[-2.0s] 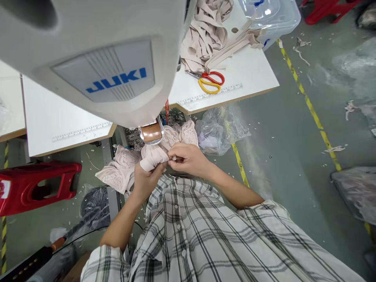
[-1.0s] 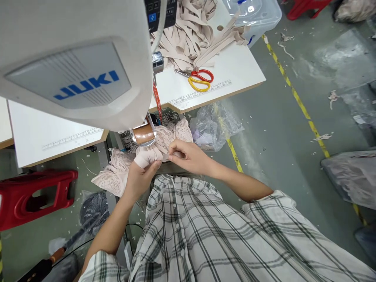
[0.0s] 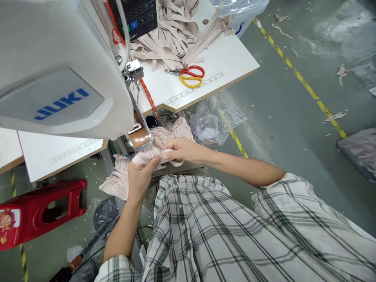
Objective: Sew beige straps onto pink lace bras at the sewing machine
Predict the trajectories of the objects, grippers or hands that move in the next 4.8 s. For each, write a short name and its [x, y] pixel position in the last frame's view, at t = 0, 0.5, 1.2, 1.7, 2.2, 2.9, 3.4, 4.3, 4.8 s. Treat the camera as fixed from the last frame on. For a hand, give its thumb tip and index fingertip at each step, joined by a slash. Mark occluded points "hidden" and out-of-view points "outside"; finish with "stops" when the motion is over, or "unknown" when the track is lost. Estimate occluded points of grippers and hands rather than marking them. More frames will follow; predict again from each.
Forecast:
pink lace bra: [163, 143] [155, 147] [142, 149] [140, 148] [142, 146] [142, 147] [148, 146] [149, 141] [149, 141]
left hand: [160, 156]/[159, 155] [146, 161]/[149, 156] [144, 165]/[139, 146] [145, 161]/[140, 141] [143, 156]/[140, 138] [145, 157]/[141, 140] [143, 152]/[133, 138] [145, 152]/[134, 136] [144, 154]/[123, 136]
right hand: [162, 157]/[164, 160] [160, 157]/[159, 157] [144, 137]/[146, 138] [142, 135]/[138, 135] [145, 130]/[141, 133] [139, 120]/[134, 104] unknown

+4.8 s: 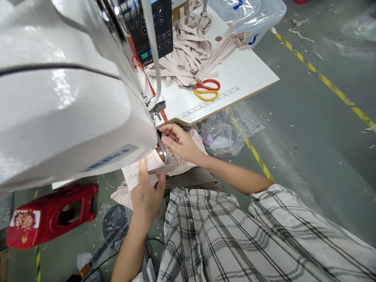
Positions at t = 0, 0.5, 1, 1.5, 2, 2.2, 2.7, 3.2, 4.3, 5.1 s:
red and yellow scissors: [204, 89] [204, 89] [204, 89] [204, 89] [202, 89] [199, 93] [210, 173] [188, 187] [176, 193] [172, 194]
pink lace bra: [166, 161] [187, 164] [182, 163] [179, 162] [185, 159] [181, 164] [176, 167] [177, 167] [174, 166] [174, 165]
left hand: [160, 173]/[141, 155] [194, 202]/[185, 179] [171, 174]/[173, 186] [166, 177]/[170, 185] [164, 171]/[165, 180] [162, 175]/[164, 183] [159, 174]/[161, 179] [164, 174]/[167, 180] [158, 175]/[161, 183] [157, 174]/[161, 181]
right hand: [163, 138]/[160, 131] [186, 163]/[187, 169] [172, 173]/[172, 174] [169, 177]/[166, 173] [205, 93]/[201, 86] [202, 95]/[199, 83] [215, 174]/[207, 162] [196, 189]/[188, 176] [188, 189]/[179, 178] [188, 191]/[179, 175]

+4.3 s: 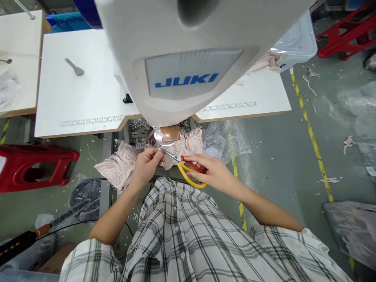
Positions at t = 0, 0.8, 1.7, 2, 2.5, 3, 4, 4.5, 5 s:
red and yellow scissors: [188, 167] [187, 166] [212, 155] [229, 86] stops
pink lace bra: [182, 147] [184, 146] [182, 148] [187, 146] [184, 150] [168, 144] [169, 142] [170, 141] [173, 139]
left hand: [164, 151]/[163, 160] [163, 149]/[164, 158] [160, 147]/[157, 157] [167, 149]/[167, 158] [172, 163]/[174, 153] [180, 176]/[169, 148] [169, 153]/[165, 131] stops
right hand: [188, 172]/[182, 160] [187, 174]/[183, 158] [208, 150]/[204, 142] [202, 130]/[203, 120] [192, 140]/[192, 147] [179, 137]/[180, 137] [172, 108]/[170, 109] [172, 108]/[170, 109] [181, 104]/[179, 105]

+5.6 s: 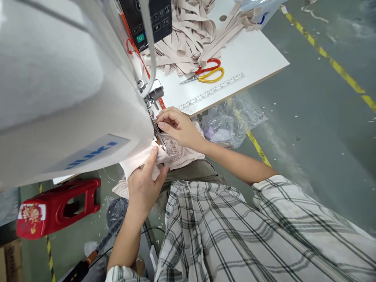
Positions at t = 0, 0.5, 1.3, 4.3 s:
pink lace bra: [164, 154] [167, 152] [181, 149] [190, 145]
pink lace bra: [122, 188] [122, 188] [122, 188] [166, 191]
left hand: [165, 166]/[155, 148] [167, 165]/[153, 146] [185, 185]/[184, 169] [183, 209]/[178, 205]
right hand: [158, 124]/[159, 126] [168, 133]/[167, 133] [196, 166]/[193, 166] [187, 229]/[170, 202]

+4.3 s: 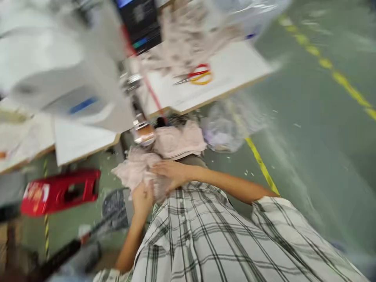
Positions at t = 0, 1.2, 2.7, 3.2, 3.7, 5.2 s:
pink lace bra: [150, 172] [172, 173] [162, 153] [174, 150] [189, 148] [137, 148]
left hand: [159, 181]/[157, 179] [157, 159]/[162, 159] [151, 146]/[155, 141] unknown

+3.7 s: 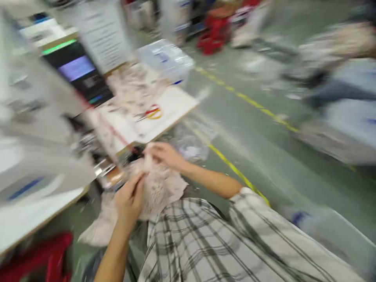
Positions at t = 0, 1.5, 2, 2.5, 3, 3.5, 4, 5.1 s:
pink lace bra: [157, 190] [116, 206] [116, 204] [118, 201] [115, 196] [112, 197] [114, 191] [113, 190]
beige strap: [148, 157] hidden hidden hidden [106, 172] [107, 174] hidden hidden
left hand: [142, 181]/[143, 175] [103, 188]/[109, 181] [104, 187]/[110, 181] [104, 185]/[110, 180] [104, 191]/[108, 185] [100, 193]/[104, 187] [111, 193]/[101, 188] [122, 189]/[111, 178]

